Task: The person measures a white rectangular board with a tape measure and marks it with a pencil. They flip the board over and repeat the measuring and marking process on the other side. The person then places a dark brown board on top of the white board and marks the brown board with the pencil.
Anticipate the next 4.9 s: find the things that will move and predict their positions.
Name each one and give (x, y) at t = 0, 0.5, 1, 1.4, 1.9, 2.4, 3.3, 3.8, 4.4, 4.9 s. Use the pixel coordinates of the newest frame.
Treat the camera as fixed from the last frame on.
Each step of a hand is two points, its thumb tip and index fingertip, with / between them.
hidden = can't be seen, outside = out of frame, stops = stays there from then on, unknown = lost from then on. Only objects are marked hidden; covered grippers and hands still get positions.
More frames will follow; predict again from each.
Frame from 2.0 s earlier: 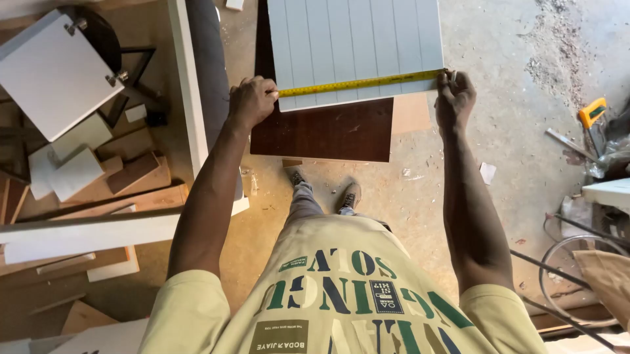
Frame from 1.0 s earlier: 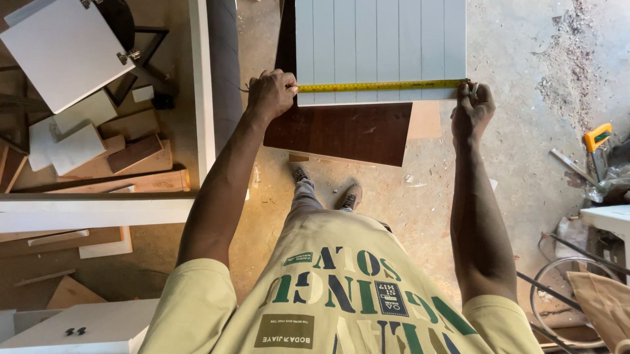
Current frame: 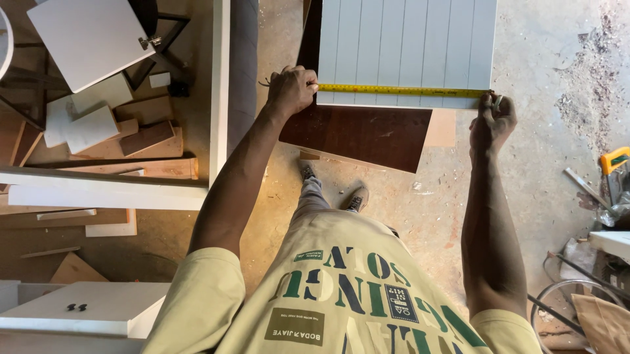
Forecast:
yellow tape measure: (396, 90) (397, 89) (395, 89) (395, 88) (389, 87) outside outside outside outside outside
pencil: (498, 101) (499, 100) (497, 101) (499, 99) (496, 96) outside outside outside outside outside
left hand: (316, 87)/(314, 89) (314, 87)/(313, 89) (315, 87)/(313, 88) (314, 84)/(312, 88) (314, 86)/(310, 88) outside outside outside outside outside
right hand: (490, 93)/(488, 97) (490, 95)/(491, 111) (490, 94)/(487, 96) (491, 90)/(487, 94) (485, 89)/(493, 93) outside outside outside outside outside

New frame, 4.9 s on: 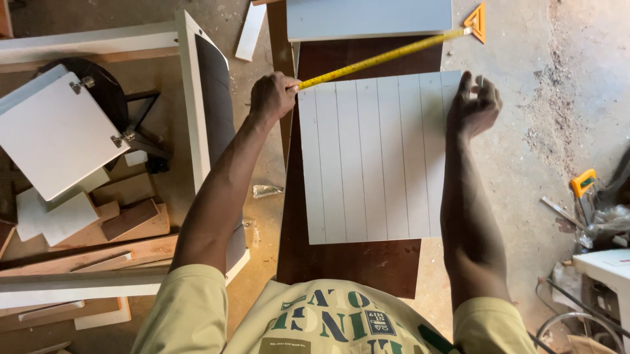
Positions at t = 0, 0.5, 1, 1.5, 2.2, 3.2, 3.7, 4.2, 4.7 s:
yellow tape measure: (369, 63) (263, 167) (299, 195) (297, 200) (281, 126) (335, 212) (349, 231) stops
pencil: (479, 84) (437, 158) (359, 217) (469, 105) (465, 105) (467, 105) (467, 102) stops
white board with ruled lines: (382, 157) (382, 157) (382, 157) (383, 154) (382, 159) (383, 166) (382, 162) (381, 141) (381, 141)
plain white board: (369, 18) (369, 18) (369, 18) (369, 18) (369, 18) (369, 18) (369, 18) outside outside
left hand: (298, 88)/(300, 85) (262, 150)/(269, 154) (309, 198)/(308, 194) (308, 186)/(306, 176) (292, 105)/(297, 106) (349, 234)/(350, 226) (365, 197)/(360, 185) (304, 11)/(299, 14) (305, 4)/(293, 21)
right hand: (469, 75)/(476, 81) (428, 146)/(438, 145) (349, 208)/(350, 209) (454, 104)/(456, 111) (460, 93)/(449, 116) (457, 96)/(456, 116) (457, 93)/(457, 110) stops

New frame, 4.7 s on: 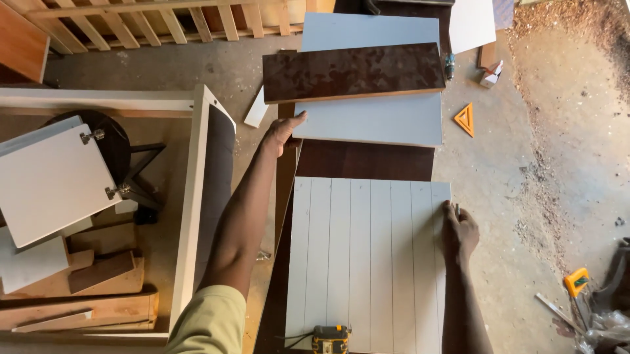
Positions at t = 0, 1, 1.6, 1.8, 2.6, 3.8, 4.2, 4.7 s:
yellow tape measure: (331, 339) (331, 339) (331, 339) (331, 339) (331, 339) outside outside outside
pencil: (457, 209) (462, 144) hidden hidden hidden outside outside outside
plain white board: (370, 108) (408, 116) (487, 249) (511, 289) (363, 248) (362, 269) (372, 272) (375, 261)
dark brown plank: (352, 73) (380, 84) (365, 67) (366, 73) (366, 73) (366, 73) (366, 73) hidden
left hand: (308, 111)/(296, 118) (329, 101)/(319, 111) (313, 90)/(325, 99) (379, 162)/(379, 165) (280, 264)/(279, 278) (289, 286)/(285, 288) (277, 302)/(272, 292) (292, 334)/(279, 308)
right hand: (447, 204)/(447, 215) (441, 127)/(439, 136) unknown

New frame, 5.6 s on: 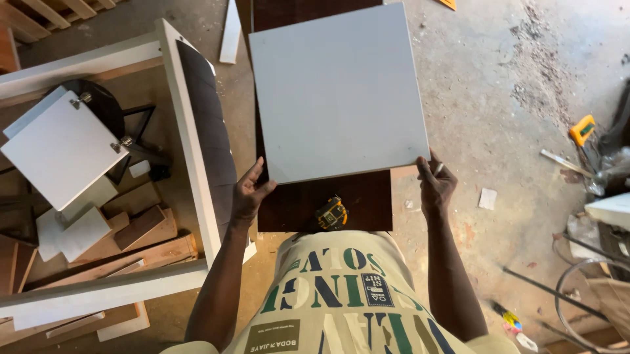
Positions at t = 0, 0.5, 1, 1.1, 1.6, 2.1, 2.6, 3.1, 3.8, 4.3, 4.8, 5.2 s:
yellow tape measure: (332, 214) (332, 214) (332, 214) (332, 214) (332, 214) (332, 214) (332, 214) (332, 214) (332, 214) (332, 214) (323, 213) (317, 205)
pencil: (438, 168) (437, 168) (434, 170) (434, 170) (434, 168) (438, 175) (438, 176) (446, 155) (425, 158) (413, 172) (349, 213) (351, 206)
plain white board: (338, 93) (342, 95) (339, 95) (337, 97) (337, 92) (336, 93) (336, 97) (342, 91) (331, 93) (325, 92) (321, 98) (321, 98)
left hand: (272, 180)/(260, 157) (276, 148)/(269, 151) (273, 139)/(268, 155) (272, 141)/(266, 159) (269, 160)/(263, 156) (269, 161)/(264, 157) (268, 161)/(261, 157) (265, 145)/(265, 147) (258, 134)/(260, 148) (249, 138)/(242, 146) (324, 233)/(321, 202) (329, 218)/(327, 197)
right hand: (420, 157)/(429, 149) (419, 157)/(428, 150) (417, 158)/(425, 151) (417, 158)/(426, 151) (418, 157)/(425, 149) (412, 165)/(426, 152) (412, 168)/(426, 152) (423, 146)/(422, 146) (402, 153)/(405, 157) (390, 164)/(403, 158) (334, 207)/(336, 210) (331, 198)/(331, 204)

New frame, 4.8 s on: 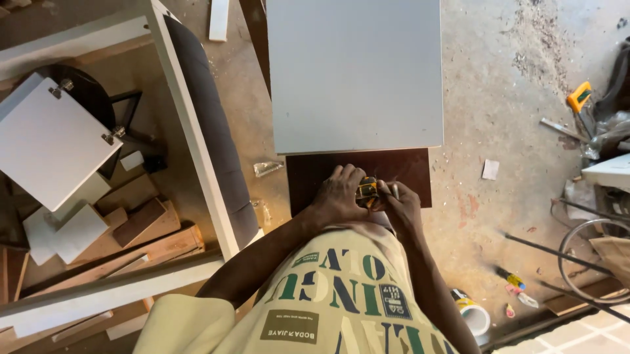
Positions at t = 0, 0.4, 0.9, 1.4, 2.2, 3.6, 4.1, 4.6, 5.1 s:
yellow tape measure: (367, 192) (370, 183) (386, 25) outside outside outside outside outside outside
pencil: (396, 191) (407, 182) (493, 1) outside outside outside outside outside outside
left hand: (371, 213)/(365, 181) (386, 197)/(377, 175) (324, 44)/(320, 43) outside outside outside outside outside outside
right hand: (379, 185)/(380, 188) (385, 176)/(384, 182) outside/(463, 11) outside outside outside outside outside outside

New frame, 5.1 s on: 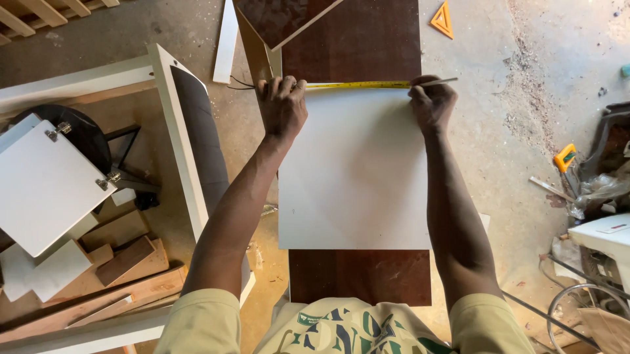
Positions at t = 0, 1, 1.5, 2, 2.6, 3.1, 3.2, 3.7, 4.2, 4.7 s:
yellow tape measure: (356, 85) (351, 85) (351, 84) (351, 84) (350, 83) (347, 84) stops
pencil: (436, 83) (430, 79) (430, 79) (408, 80) (406, 78) (390, 79) (385, 78) (383, 78) (384, 79) (388, 77)
left hand: (298, 86)/(301, 92) (297, 87)/(300, 91) (298, 88)/(300, 92) (298, 88)/(299, 91) (284, 93)/(296, 91) (286, 92)/(296, 91) (285, 92)/(295, 91) (287, 90)/(297, 88) (286, 92)/(296, 91) (285, 96)/(295, 89)
right hand: (416, 86)/(414, 81) (410, 85)/(407, 82) (404, 84)/(401, 80) (390, 84)/(387, 82) (389, 91)/(385, 98) (372, 88)/(367, 88) (368, 88)/(362, 89) (366, 88)/(359, 88) (367, 89)/(361, 89) (367, 85)/(364, 82)

